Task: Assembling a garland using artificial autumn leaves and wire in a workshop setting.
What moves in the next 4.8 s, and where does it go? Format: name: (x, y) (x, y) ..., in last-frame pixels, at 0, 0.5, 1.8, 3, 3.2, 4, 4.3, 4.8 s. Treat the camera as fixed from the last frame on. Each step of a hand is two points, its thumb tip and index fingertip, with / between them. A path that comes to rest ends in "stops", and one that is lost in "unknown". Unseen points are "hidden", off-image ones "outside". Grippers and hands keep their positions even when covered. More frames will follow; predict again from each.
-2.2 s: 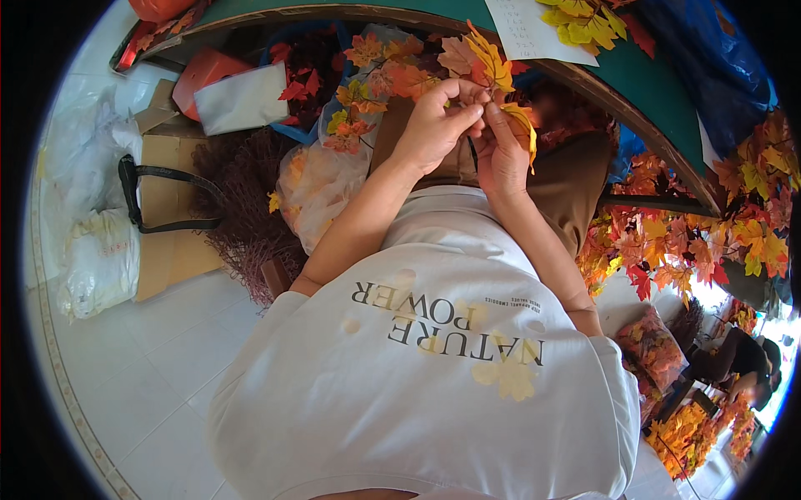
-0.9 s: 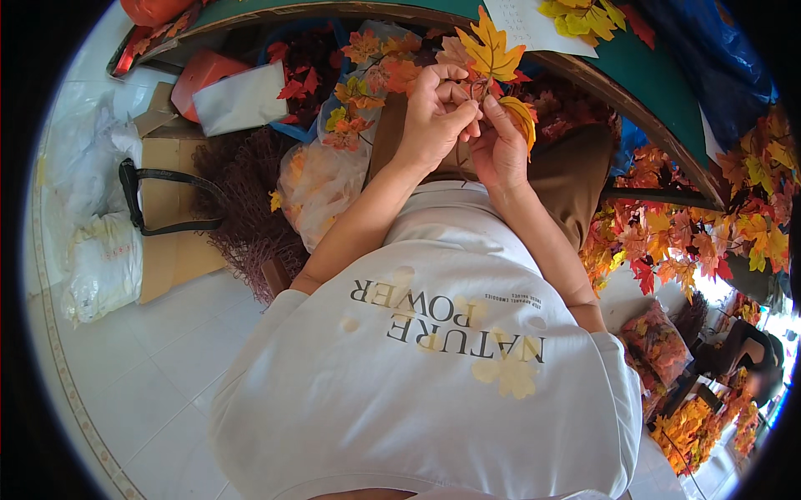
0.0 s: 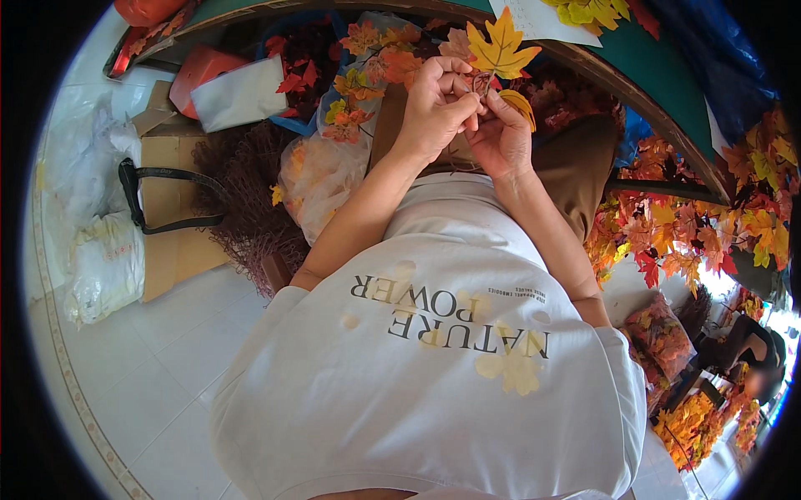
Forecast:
autumn leaf garland on brown wire: (398, 66) (400, 64) (414, 63) (423, 57) (411, 62) (384, 55) (381, 41) (364, 50)
yellow two-leaf sprig: (506, 70) (503, 71) (485, 57) (488, 72) (490, 73) (454, 67) (455, 29) outside
orange two-leaf sprig: hidden hidden hidden hidden hidden outside hidden (481, 63)
left hand: (478, 96)/(469, 70) (477, 94)/(468, 70) (452, 100)/(464, 92) (444, 108)/(456, 115) (444, 104)/(453, 111) (421, 107)/(428, 108) (425, 79)/(436, 68) (453, 69)/(441, 46)
right hand: (496, 89)/(481, 92) (496, 93)/(490, 97) (475, 96)/(475, 106) outside outside outside unknown

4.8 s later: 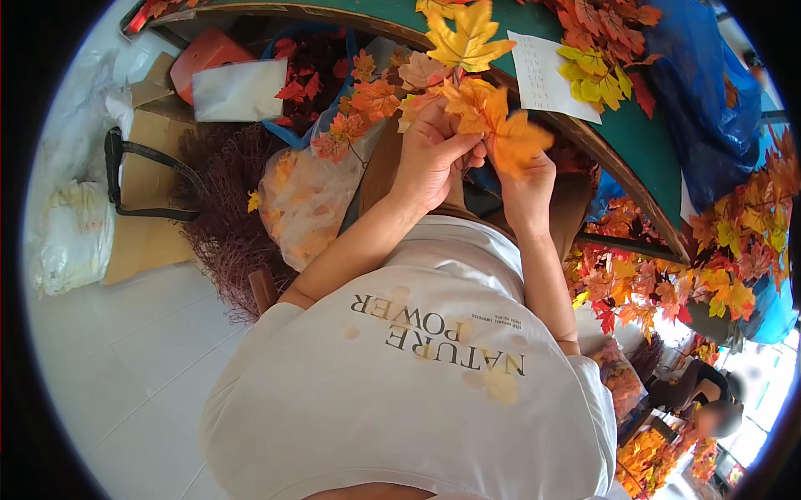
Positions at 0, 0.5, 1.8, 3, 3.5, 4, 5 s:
autumn leaf garland on brown wire: (400, 90) (419, 99) (427, 108) (385, 83) (409, 91) (414, 82) (358, 66)
yellow two-leaf sprig: (468, 47) (508, 65) (515, 83) hidden (476, 55) (459, 50) (400, 23)
orange two-leaf sprig: (498, 125) (539, 138) (534, 145) (422, 55) (425, 82) (423, 82) (352, 58)
left hand: (477, 129)/(470, 104) (498, 151)/(493, 107) (497, 155)/(498, 121) (441, 97)/(426, 54) (460, 124)/(465, 114) (471, 134)/(477, 121) (413, 99)/(422, 76)
right hand: (498, 140)/(499, 128) (525, 145)/(522, 130) (508, 160)/(517, 138) (459, 163)/(454, 141) (487, 152)/(482, 125) (487, 144)/(479, 116) outside

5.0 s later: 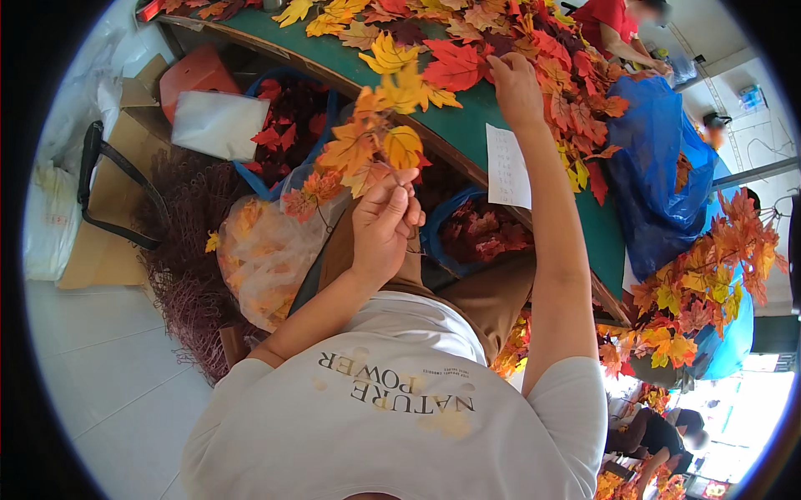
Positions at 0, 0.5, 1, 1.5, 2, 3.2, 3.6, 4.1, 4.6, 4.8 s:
autumn leaf garland on brown wire: (357, 150) (360, 146) (376, 150) (368, 166) (382, 179) (387, 175) (401, 173) (396, 170) stops
yellow two-leaf sprig: (403, 115) (414, 117) (425, 121) (437, 135) (456, 153) (467, 161) (477, 162) (477, 162) (476, 160) (478, 156)
orange two-leaf sprig: (353, 140) (360, 134) (370, 139) (373, 154) (388, 165) (400, 165) (409, 168) (407, 164) (407, 164) (400, 166)
red and purple leaf sprig: (498, 60) (502, 53) (564, 70) (580, 145) (485, 223) (479, 217) (471, 217) (470, 217) (470, 217) (464, 214)
left hand: (401, 192)/(413, 170) (403, 187)/(413, 167) (411, 189)/(419, 161) (429, 198)/(430, 166) (449, 223)/(447, 191) (453, 225)/(455, 196) (454, 232)/(456, 200) (452, 227)/(454, 198) (451, 228)/(454, 201) (444, 224)/(447, 207)
right hand: (498, 68)/(497, 58) (520, 66)/(523, 59) (582, 81)/(583, 78) (552, 127)/(553, 117) (472, 216)/(465, 206) (468, 221)/(469, 211) (465, 226)/(469, 215) (467, 226)/(467, 218) (463, 228)/(465, 219) (455, 222)/(457, 215)

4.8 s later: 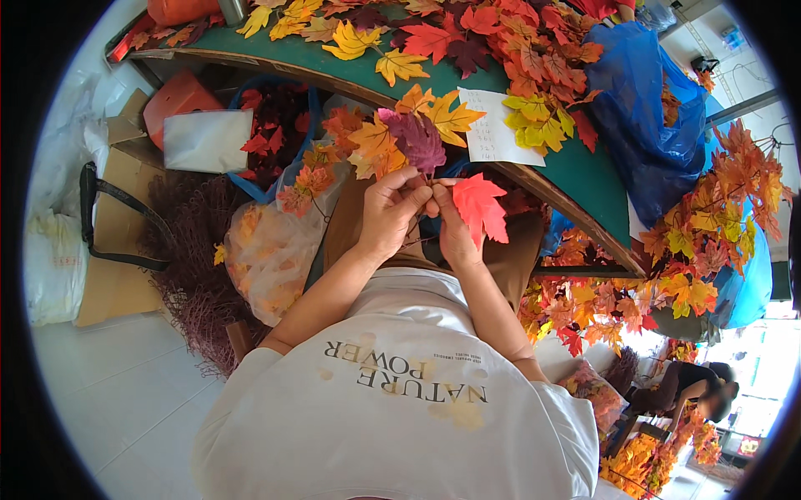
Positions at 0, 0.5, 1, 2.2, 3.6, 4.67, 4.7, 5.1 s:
autumn leaf garland on brown wire: (369, 144) (372, 141) (362, 153) (346, 156) (353, 145) (363, 154) (363, 155) (346, 160)
yellow two-leaf sprig: (451, 117) (413, 131) (382, 136) hidden hidden hidden hidden hidden
red and purple leaf sprig: (448, 177) (383, 167) (341, 185) (353, 152) (372, 156) (361, 205) (357, 205) (355, 184)
coral and orange leaf sprig: hidden hidden (554, 72) (447, 165) (448, 172) (387, 171) (384, 171) hidden
left hand: (427, 190)/(429, 173) (387, 187)/(391, 184) (376, 188)/(382, 182) (425, 182)/(425, 168) (431, 189)/(431, 180) (395, 190)/(398, 190) (391, 190)/(394, 190) (388, 193)/(388, 193)
right hand: (440, 187)/(441, 180) (410, 181)/(413, 174) (566, 69)/(566, 65) (454, 171)/(456, 162) (442, 187)/(446, 180) (415, 224)/(413, 205) (413, 227)/(410, 206) (424, 148)/(423, 138)

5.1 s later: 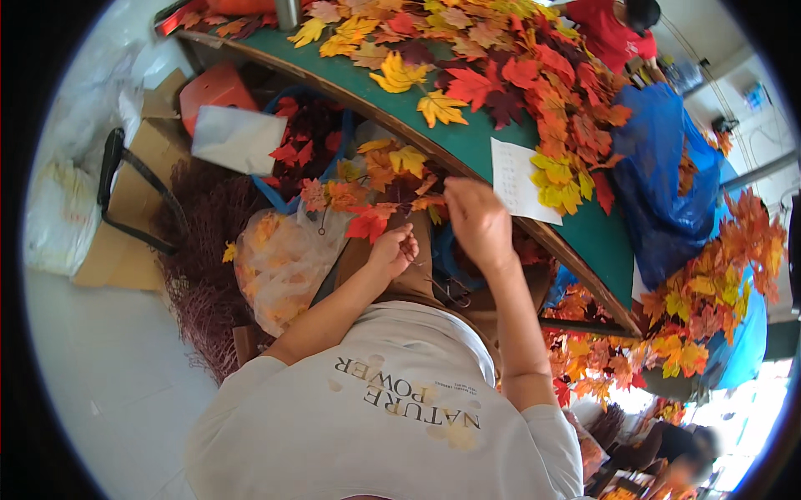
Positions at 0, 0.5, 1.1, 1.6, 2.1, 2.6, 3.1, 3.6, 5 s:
autumn leaf garland on brown wire: (373, 187) (376, 184) (381, 188) (378, 187) (380, 184) (384, 188) (382, 179) (412, 209) (427, 218)
red and purple leaf sprig: (378, 212) (376, 207) (381, 204) (379, 205) (382, 203) (385, 202) (381, 167) (400, 211) (419, 222)
tan-orange leaf sprig: (372, 54) (372, 54) (372, 54) (372, 54) (375, 50) (492, 20) (512, 151) (479, 254) (513, 236)
left hand: (409, 227)/(409, 227) (402, 227)/(404, 222) (400, 236)/(403, 231) (402, 237)/(403, 230) (403, 236)/(405, 229) (407, 236)/(409, 231) (420, 204)/(426, 196) (453, 235)/(461, 223) (480, 252)/(481, 246)
right hand: (453, 192)/(453, 184) (465, 134)/(465, 128) (628, 384)/(622, 390) (646, 379)/(659, 361) (396, 42)/(394, 38) (491, 23)/(492, 24) (519, 152)/(518, 141) (480, 258)/(480, 250) (495, 258)/(489, 254)

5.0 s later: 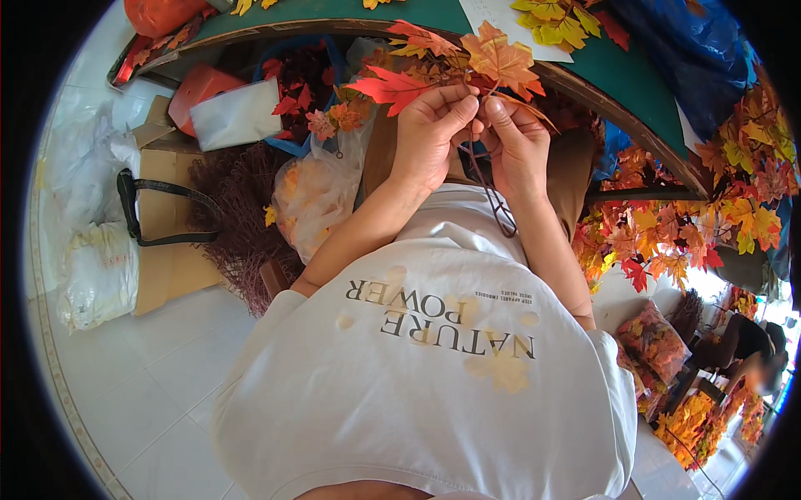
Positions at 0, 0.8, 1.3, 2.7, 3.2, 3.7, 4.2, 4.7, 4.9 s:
autumn leaf garland on brown wire: (398, 81) (402, 81) (369, 75) (402, 81) (420, 94) (423, 94) (386, 68) (379, 76) (377, 76)
red and purple leaf sprig: (390, 89) (392, 86) (334, 89) hidden hidden hidden hidden hidden hidden
tan-orange leaf sprig: (507, 72) (500, 87) (415, 52) (440, 80) (433, 115) (459, 114) hidden hidden hidden
red-orange leaf sprig: hidden hidden hidden hidden outside outside (480, 53) (478, 75) (476, 72)
left hand: (472, 98)/(473, 93) (475, 106)/(473, 98) (407, 70)/(406, 70) (441, 110)/(447, 111) (377, 113)/(379, 108) (418, 113)/(423, 111) (435, 88)/(436, 81) (443, 92)/(440, 82) (444, 91)/(444, 79)
right hand: (495, 102)/(488, 101) (488, 113)/(481, 112) (464, 138)/(451, 125) (464, 134)/(458, 110) outside outside (483, 64)/(490, 49) (473, 83)/(463, 77) (471, 82)/(462, 75)

